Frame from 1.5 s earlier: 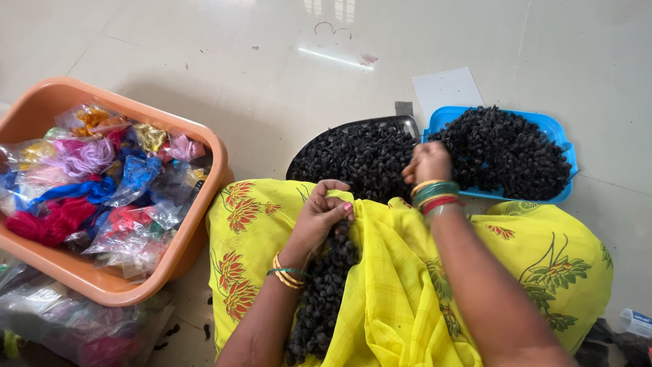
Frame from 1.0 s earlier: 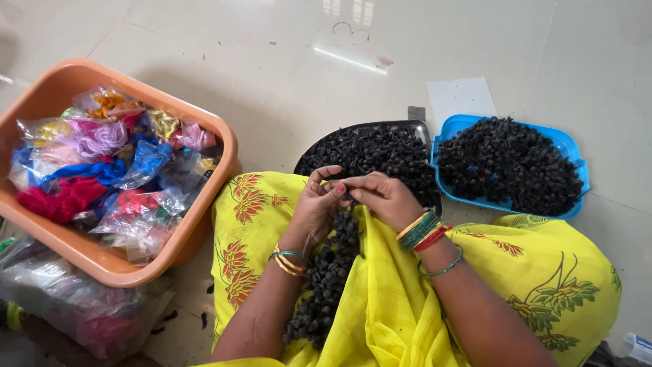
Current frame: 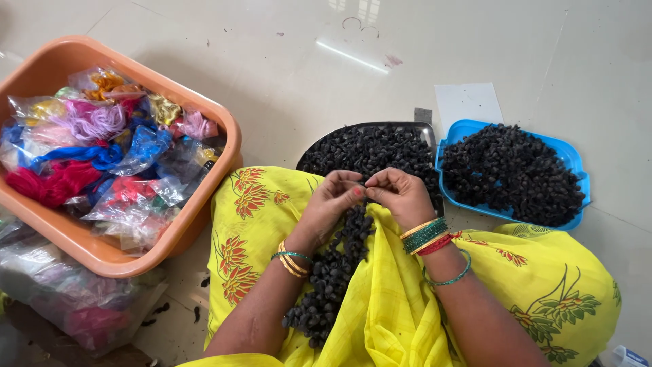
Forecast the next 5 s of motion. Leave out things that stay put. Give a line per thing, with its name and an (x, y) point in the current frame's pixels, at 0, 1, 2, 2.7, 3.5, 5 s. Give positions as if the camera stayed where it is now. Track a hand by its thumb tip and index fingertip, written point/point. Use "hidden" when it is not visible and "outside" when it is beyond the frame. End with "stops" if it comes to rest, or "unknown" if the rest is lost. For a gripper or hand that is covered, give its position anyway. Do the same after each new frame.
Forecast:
black bud garland: (330, 275) (331, 280) (336, 278) (335, 278) (325, 263) (349, 325)
left hand: (360, 190)/(358, 177) (366, 208)/(369, 200) (362, 199)/(356, 181) (369, 206)/(366, 206) (289, 168)/(303, 177) outside/(243, 319)
right hand: (370, 191)/(369, 186) (414, 164)/(415, 159) (401, 172)/(396, 153) (371, 192)/(371, 196) (361, 188)/(341, 171) (437, 228)/(422, 224)

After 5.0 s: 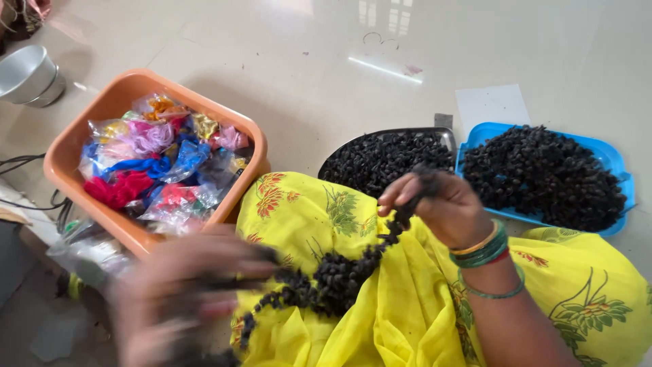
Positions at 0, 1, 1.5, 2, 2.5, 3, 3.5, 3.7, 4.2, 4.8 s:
black bud garland: (334, 281) (355, 257) (360, 265) (374, 237) (375, 252) (379, 248) (384, 229) (380, 228) (381, 235) (378, 237)
left hand: (239, 311)/(244, 266) (399, 164)/(404, 169) (413, 172)/(410, 166) (407, 165)/(405, 169) (411, 175)/(411, 175) (406, 173)/(405, 173) (410, 171)/(413, 170) (410, 175)/(420, 167) (414, 174)/(415, 166) (410, 181)/(411, 177)
right hand: (421, 205)/(407, 202) (404, 170)/(402, 165) (406, 156)/(408, 156) (413, 165)/(413, 168) (422, 168)/(420, 170) (419, 181)/(419, 180) (410, 201)/(420, 195) (409, 182)/(422, 169) (419, 176)/(419, 171) (419, 183)/(422, 181)

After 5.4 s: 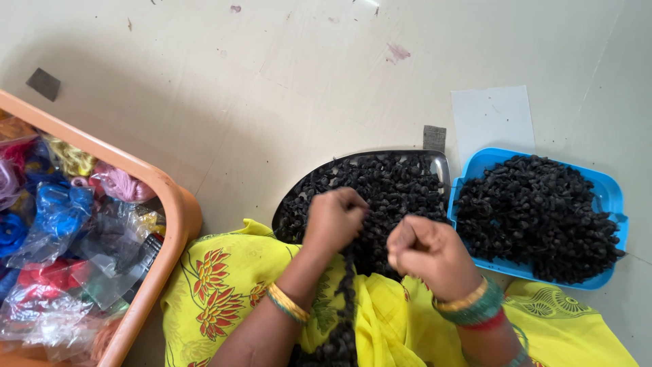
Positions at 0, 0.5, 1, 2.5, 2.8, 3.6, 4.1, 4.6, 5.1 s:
black bud garland: (342, 324) (340, 328) (338, 333) outside (321, 364) (328, 365) (322, 353) (323, 354) (328, 353)
left hand: (368, 212)/(370, 211) (379, 209)/(390, 193) (386, 213)/(387, 174) (356, 237)/(358, 235) (360, 254)/(371, 236) (357, 233)/(359, 236) (343, 219)/(351, 216) (335, 217)/(334, 216) (337, 216)/(338, 216)
right hand: (400, 258)/(403, 254) (401, 223)/(405, 217) (389, 218)/(386, 209) (392, 271)/(385, 278) (407, 224)/(406, 220) (371, 254)/(370, 258) (436, 207)/(434, 202) (400, 257)/(418, 254) (412, 245)/(413, 238)

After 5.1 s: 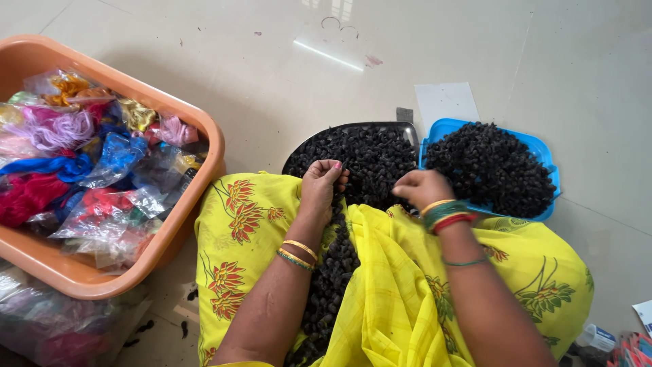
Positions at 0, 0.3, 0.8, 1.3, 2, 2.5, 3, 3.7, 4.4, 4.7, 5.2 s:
left hand: (338, 163)/(338, 164) (337, 164)/(338, 165) (335, 161)/(335, 163) (333, 161)/(333, 164) (336, 164)/(336, 162) (337, 173)/(338, 151) (351, 174)/(342, 148) (358, 170)/(359, 165) (350, 172)/(354, 167) (356, 180)/(356, 167) (353, 179)/(353, 179)
right hand: (396, 190)/(397, 186) (389, 187)/(392, 188) (424, 148)/(422, 151) (361, 167)/(353, 161) (439, 129)/(435, 124) (545, 169)/(536, 151) (360, 180)/(343, 161) (364, 172)/(364, 166) (390, 167)/(397, 162) (366, 191)/(360, 171) (362, 186)/(368, 186)

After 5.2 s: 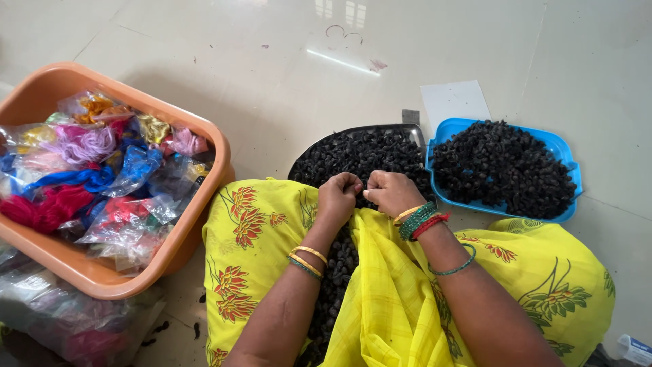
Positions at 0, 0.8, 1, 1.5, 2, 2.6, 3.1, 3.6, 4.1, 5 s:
left hand: (358, 186)/(358, 185) (354, 177)/(359, 174) (357, 181)/(359, 167) (358, 184)/(355, 171) (337, 172)/(327, 164) (360, 190)/(354, 192) (362, 199)/(360, 197) (346, 187)/(342, 187) (355, 193)/(351, 192) (376, 208)/(372, 201)
right hand: (365, 192)/(371, 192) (392, 167)/(394, 166) (380, 171)/(377, 161) (365, 192)/(371, 188) (381, 184)/(386, 185) (363, 201)/(359, 195) (366, 209)/(372, 207) (375, 268)/(383, 267) (489, 338)/(489, 328) (486, 328)/(494, 361)

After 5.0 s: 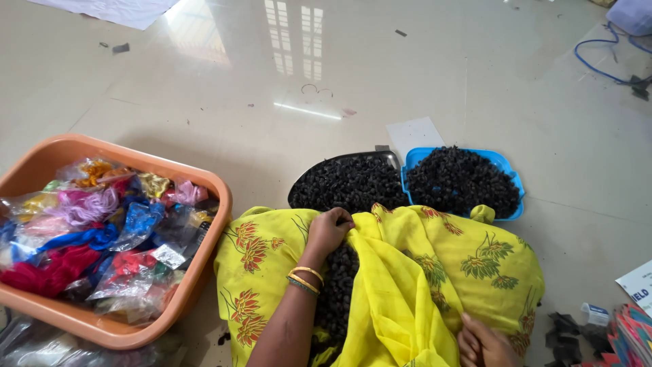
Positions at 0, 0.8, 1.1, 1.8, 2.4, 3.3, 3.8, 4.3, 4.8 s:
black bud garland: (337, 294) (332, 291) (336, 286) (337, 280) (337, 282) (337, 280) (339, 282) (337, 286) (338, 277)
left hand: (353, 225)/(348, 220) (350, 234)/(353, 228) (356, 229)/(356, 225) (362, 211)/(356, 209) (364, 217)/(358, 211) (353, 202)/(346, 200) (362, 209)/(358, 209) (365, 215)/(362, 214) (357, 205)/(356, 204)
right hand: (464, 318)/(476, 345) (449, 298)/(448, 318) (402, 228)/(408, 240) (366, 218)/(363, 208) (365, 223)/(364, 212) (376, 220)/(373, 206) (361, 219)/(365, 214) (368, 217)/(371, 215) (367, 216)/(367, 206)

